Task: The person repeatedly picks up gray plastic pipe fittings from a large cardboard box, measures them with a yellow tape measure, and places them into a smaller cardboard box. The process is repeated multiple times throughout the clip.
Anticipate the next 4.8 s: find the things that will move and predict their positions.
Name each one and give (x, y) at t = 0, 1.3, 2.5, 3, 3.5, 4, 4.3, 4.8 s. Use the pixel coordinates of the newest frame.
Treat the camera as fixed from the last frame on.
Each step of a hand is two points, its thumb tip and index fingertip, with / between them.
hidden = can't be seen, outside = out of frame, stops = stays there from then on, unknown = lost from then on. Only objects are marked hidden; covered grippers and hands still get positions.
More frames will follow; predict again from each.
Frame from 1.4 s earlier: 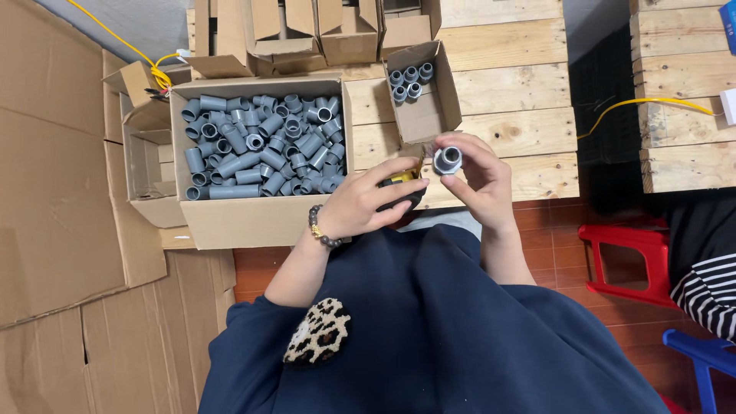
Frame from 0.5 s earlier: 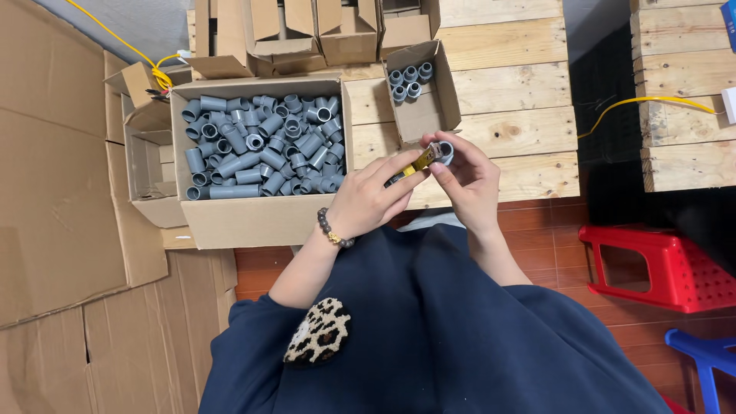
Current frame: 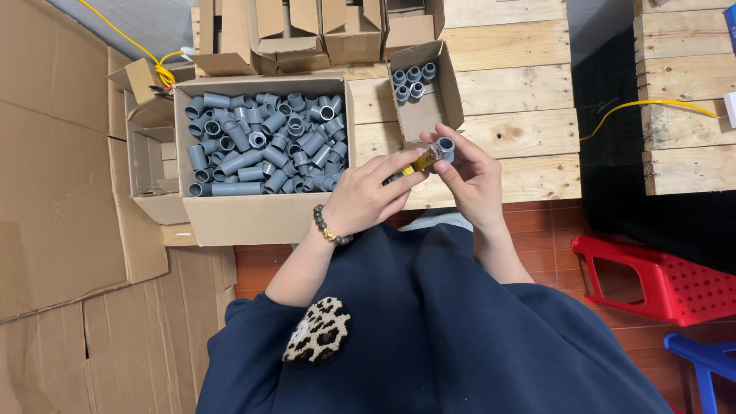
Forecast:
yellow and black tape measure: (400, 177) (412, 174) (426, 192) (433, 196) (458, 203) (433, 193) (424, 190) (418, 186)
gray threaded pipe fitting: (444, 149) (455, 144) (464, 148) (448, 138) (436, 145) (473, 141) (470, 153) (466, 157)
left hand: (409, 183)/(423, 176) (419, 179)/(426, 162) (442, 190)/(431, 173) (449, 208)/(447, 188) (461, 231)/(471, 218) (445, 213)/(447, 203) (433, 198)/(423, 179) (424, 191)/(426, 174)
right hand: (435, 161)/(439, 125) (441, 143)/(443, 135) (477, 148)/(465, 140) (450, 137)/(437, 134) (426, 149)/(416, 150) (469, 143)/(464, 134) (479, 157)/(471, 148) (472, 165)/(467, 149)

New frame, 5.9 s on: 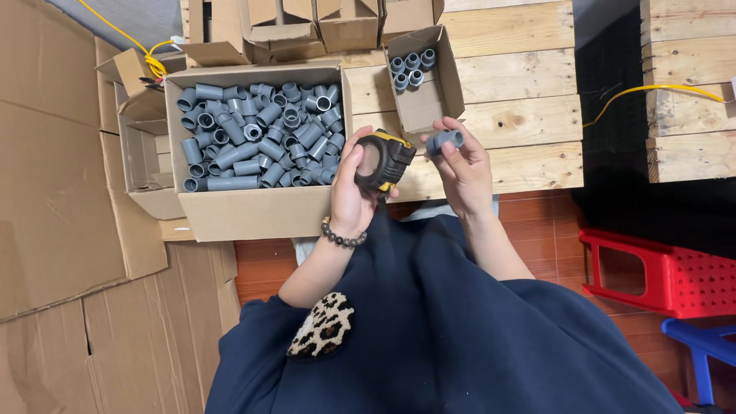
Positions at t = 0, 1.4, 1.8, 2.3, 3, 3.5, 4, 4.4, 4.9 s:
yellow and black tape measure: (382, 161) (397, 173) (402, 181) (398, 184) (398, 187) (397, 186) (394, 188) (399, 190) (404, 187)
gray threaded pipe fitting: (444, 141) (437, 159) (440, 162) (451, 166) (443, 166) (434, 169) (439, 169) (448, 165) (453, 166)
left hand: (360, 147)/(368, 128) (413, 187)/(391, 157) (412, 194)/(398, 168) (404, 197)/(403, 172) (404, 200)/(399, 176) (402, 197)/(401, 173) (402, 199)/(406, 175) (408, 201)/(413, 176) (412, 200)/(418, 176)
right hand: (443, 142)/(443, 120) (425, 177)/(441, 139) (428, 177)/(434, 141) (445, 180)/(448, 146) (442, 180)/(441, 145) (429, 182)/(433, 151) (436, 182)/(437, 149) (452, 177)/(449, 145) (441, 179)/(446, 145)

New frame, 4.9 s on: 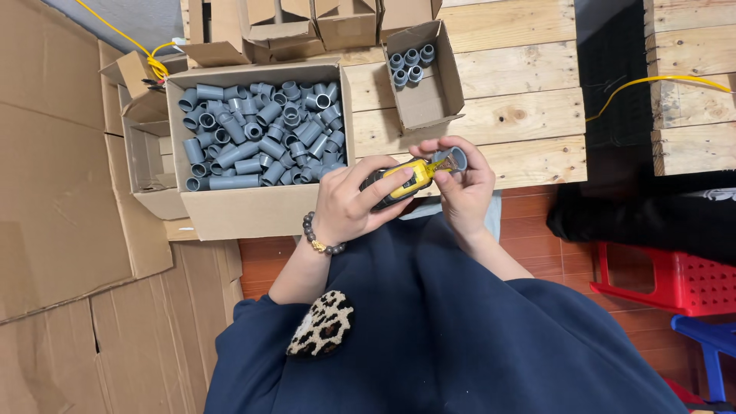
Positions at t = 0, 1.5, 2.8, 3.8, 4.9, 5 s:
yellow and black tape measure: (400, 182) (411, 183) (306, 143) stops
gray threaded pipe fitting: (450, 160) (460, 151) (433, 53) (440, 38) (428, 56) hidden
left hand: (408, 194)/(414, 170) (420, 197)/(424, 170) (317, 147)/(291, 132) stops
right hand: (438, 173)/(443, 139) (474, 156)/(465, 137) (424, 66)/(423, 43) (445, 37)/(446, 36) (439, 60)/(436, 55) (433, 59)/(428, 58)

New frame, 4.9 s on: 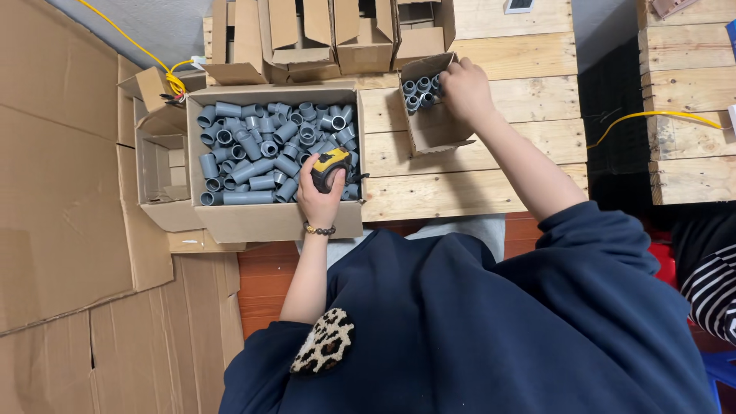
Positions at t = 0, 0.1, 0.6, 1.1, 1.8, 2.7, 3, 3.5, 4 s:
yellow and black tape measure: (330, 168) (330, 169) (326, 169) (323, 167) (291, 182) (289, 180) (290, 182) (300, 181) (345, 174)
gray threaded pipe fitting: hidden hidden hidden hidden hidden hidden (322, 121) (367, 158) (427, 177)
left hand: (340, 172)/(315, 157) (340, 172)/(316, 157) (337, 172)/(312, 156) (333, 170)/(309, 154) (283, 183)/(272, 165) (281, 180)/(275, 162) (281, 181)/(276, 164) (295, 179)/(285, 163) (345, 171)/(328, 151)
right hand: (453, 91)/(450, 87) (447, 90)/(442, 88) (447, 99)/(434, 69) (442, 91)/(435, 88) (367, 115)/(364, 109) (316, 142)/(326, 127) (319, 137)/(327, 126) (372, 173)/(371, 147) (436, 166)/(421, 161)

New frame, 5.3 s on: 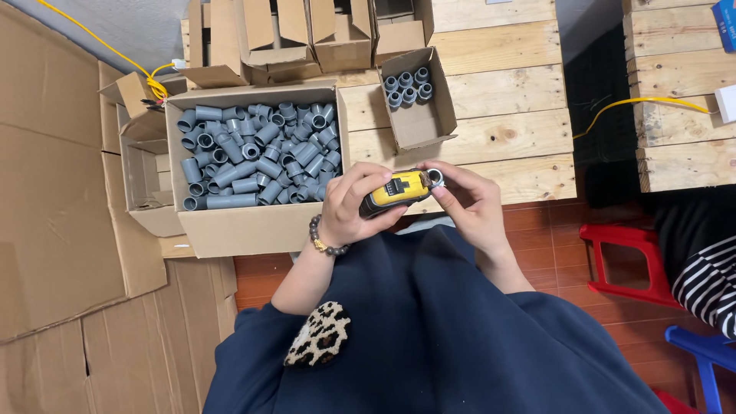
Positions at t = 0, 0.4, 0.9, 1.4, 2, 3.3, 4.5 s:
yellow and black tape measure: (394, 191) (389, 196) (389, 195) (396, 191) (411, 195) (407, 198) (420, 193)
gray threaded pipe fitting: (434, 178) (430, 183) (433, 178) (443, 174) (461, 167) (440, 167) (456, 159)
left hand: (404, 206)/(391, 175) (399, 208)/(389, 177) (400, 206)/(394, 174) (410, 201)/(401, 168) (418, 206)/(435, 191) (414, 208)/(427, 195) (427, 197)/(425, 173)
right hand: (432, 187)/(429, 161) (431, 190)/(422, 169) (438, 179)/(423, 160) (426, 178)/(430, 163) (444, 165)/(453, 156) (440, 174)/(428, 146) (463, 159)/(458, 155)

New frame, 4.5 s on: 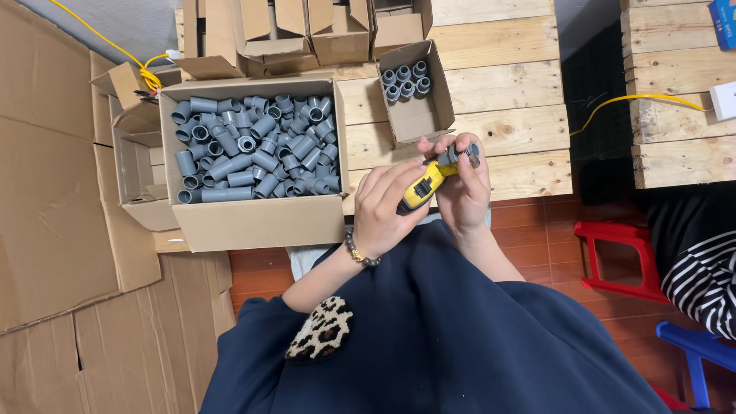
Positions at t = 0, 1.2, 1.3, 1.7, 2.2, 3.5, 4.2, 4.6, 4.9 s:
yellow and black tape measure: (421, 187) (423, 186) (422, 186) (422, 187) (414, 186) (263, 176) (261, 179) (249, 188) (250, 187)
gray threaded pipe fitting: (458, 154) (469, 150) (469, 150) (465, 153) (463, 154) (399, 108) (398, 103) (394, 105) (392, 106)
left hand: (428, 192)/(426, 167) (425, 191)/(427, 166) (427, 190)/(427, 166) (427, 192)/(425, 168) (426, 192)/(420, 165) (265, 168)/(244, 163) (257, 173)/(241, 165) (237, 188)/(230, 175) (239, 183)/(234, 171)
right hand: (465, 154)/(460, 149) (483, 149)/(467, 142) (484, 149)/(467, 143) (477, 152)/(461, 146) (448, 152)/(452, 146) (401, 115)/(402, 100) (404, 112)/(403, 98) (374, 85)/(365, 86) (298, 124)/(290, 114)

